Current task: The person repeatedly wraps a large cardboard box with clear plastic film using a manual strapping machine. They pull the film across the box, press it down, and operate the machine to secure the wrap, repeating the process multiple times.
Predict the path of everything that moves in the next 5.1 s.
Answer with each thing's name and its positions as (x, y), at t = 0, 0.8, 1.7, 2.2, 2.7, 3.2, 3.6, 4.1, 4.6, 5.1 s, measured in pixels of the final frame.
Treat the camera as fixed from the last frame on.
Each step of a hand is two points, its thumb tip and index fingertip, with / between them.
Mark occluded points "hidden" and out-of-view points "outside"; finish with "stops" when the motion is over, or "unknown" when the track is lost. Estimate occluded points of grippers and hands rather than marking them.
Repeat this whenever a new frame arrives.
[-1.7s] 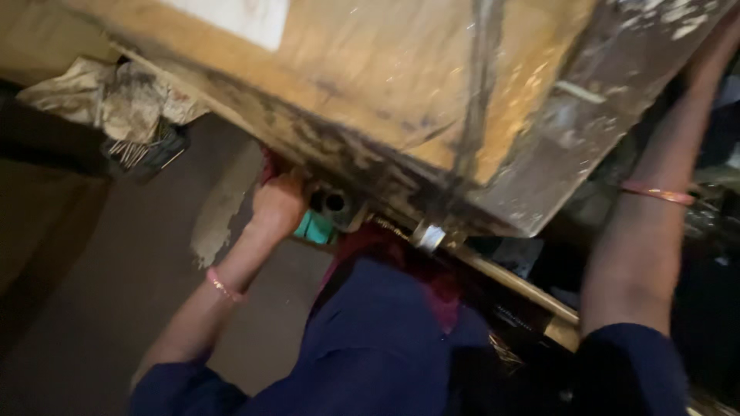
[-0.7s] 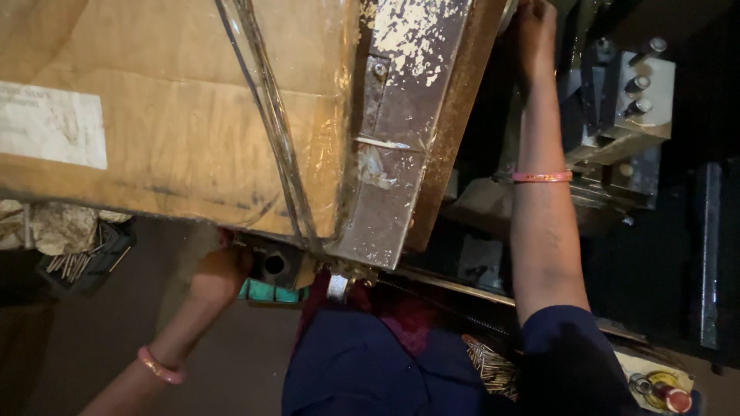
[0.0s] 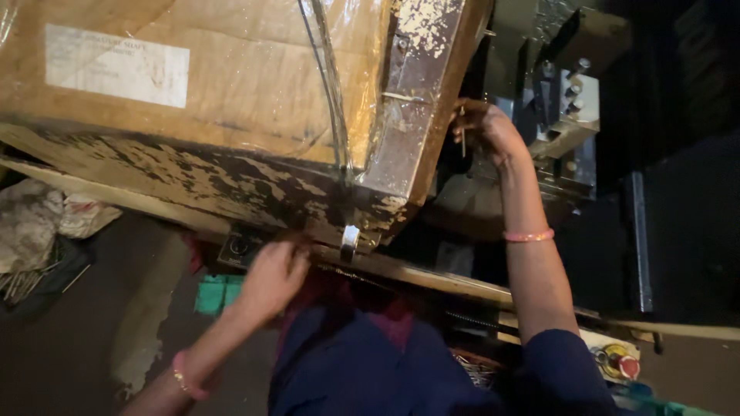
sliding machine cover topped with plastic-wrapped cardboard: (231, 104) (249, 121) (450, 211) (457, 221) (498, 235) (537, 191) (558, 136) stops
thin metal pin: (462, 132) (472, 230) hidden hidden hidden hidden hidden hidden hidden hidden
thin metal pin: hidden hidden hidden hidden hidden outside (736, 159) (730, 162) stops
left hand: (302, 256)/(295, 243) (322, 265)/(271, 244) (550, 372)/(536, 296) (609, 375)/(635, 314) (603, 342)/(669, 319) (511, 157)/(489, 75) (515, 168)/(507, 77) (510, 174)/(500, 84) (511, 172)/(493, 81) (509, 173)/(487, 83)
right hand: (461, 121)/(450, 108) (467, 234)/(458, 233) (544, 354)/(564, 354) outside outside outside (735, 158)/outside (721, 159)/outside stops

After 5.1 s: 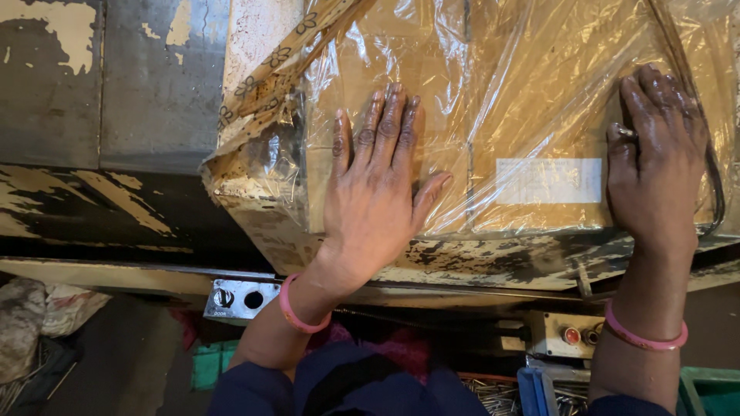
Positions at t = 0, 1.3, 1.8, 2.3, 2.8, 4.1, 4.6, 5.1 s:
sliding machine cover topped with plastic-wrapped cardboard: (480, 133) (480, 133) (480, 133) (480, 133) (480, 133) (480, 133) (480, 133) (430, 186)
thin metal pin: (623, 132) (627, 130) (629, 132) (624, 132) (620, 128) (615, 132) (609, 179) hidden
left hand: (446, 174)/(409, 104) (448, 171)/(409, 100) (446, 172)/(409, 102) (447, 173)/(408, 102) (445, 169)/(405, 101) (433, 171)/(398, 101) (420, 190)/(396, 121) (595, 319)/(595, 281)
right hand: (619, 130)/(626, 79) (621, 128)/(629, 80) (622, 130)/(632, 80) (613, 130)/(630, 80) (609, 128)/(625, 75) (607, 131)/(624, 85) (614, 180)/(625, 155) (701, 320)/(678, 315)

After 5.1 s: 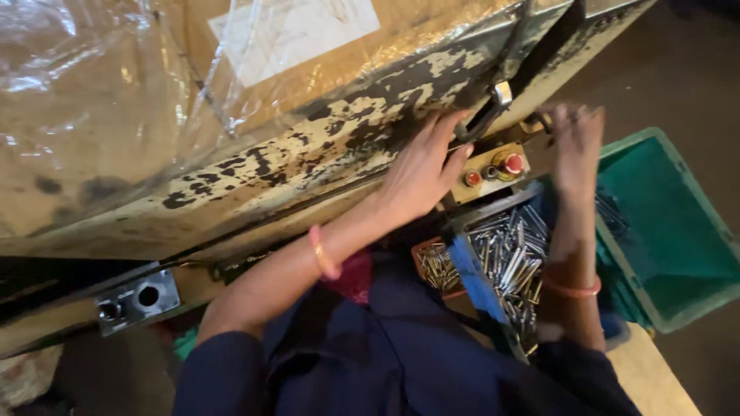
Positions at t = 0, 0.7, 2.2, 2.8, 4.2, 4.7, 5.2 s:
sliding machine cover topped with plastic-wrapped cardboard: (254, 87) (226, 86) outside outside outside stops
left hand: (466, 151)/(460, 114) (489, 88)/(499, 103) (213, 241)/(233, 253) (214, 247)/(231, 245) (162, 310)/(152, 306) (165, 311)/(161, 316) (149, 297)/(119, 303)
right hand: (561, 106)/(545, 111) (516, 145)/(509, 156) outside outside unknown

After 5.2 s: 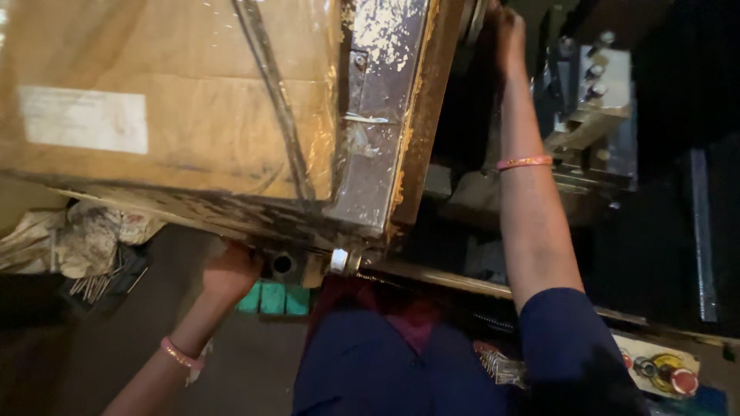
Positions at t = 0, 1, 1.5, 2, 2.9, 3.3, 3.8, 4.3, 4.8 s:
sliding machine cover topped with plastic-wrapped cardboard: (220, 110) (208, 127) (352, 180) (498, 262) (517, 195) (582, 166) stops
left hand: (261, 251)/(239, 239) (358, 269)/(326, 228) (364, 281)/(315, 255) (574, 370)/(565, 310) (708, 384)/outside (490, 154)/(471, 76) (471, 178)/(453, 92) stops

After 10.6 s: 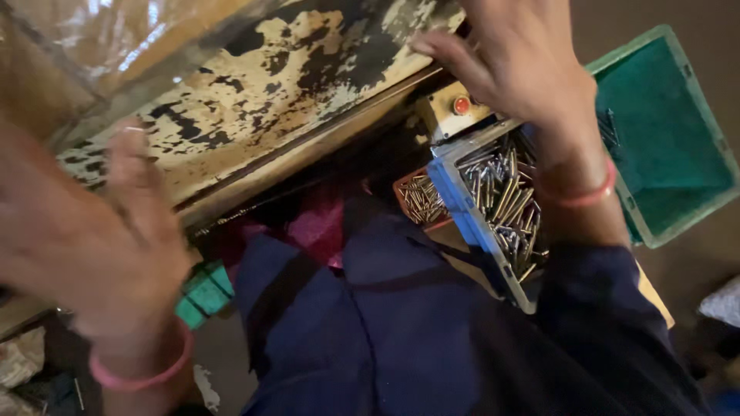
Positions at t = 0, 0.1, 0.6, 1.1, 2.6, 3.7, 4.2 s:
sliding machine cover topped with plastic-wrapped cardboard: (197, 69) (197, 69) (226, 90) (202, 81) outside outside outside
thin metal pin: hidden hidden hidden (502, 161) outside hidden hidden
left hand: (143, 167)/(38, 117) (217, 161)/(145, 105) (454, 87)/(442, 31) (486, 30)/(473, 2) (204, 205)/(213, 204) (148, 252)/(130, 242) (134, 276)/(129, 277)
right hand: (449, 54)/(468, 14) (487, 66)/(497, 44) (500, 173)/(509, 171) (504, 165)/(503, 154) outside unknown

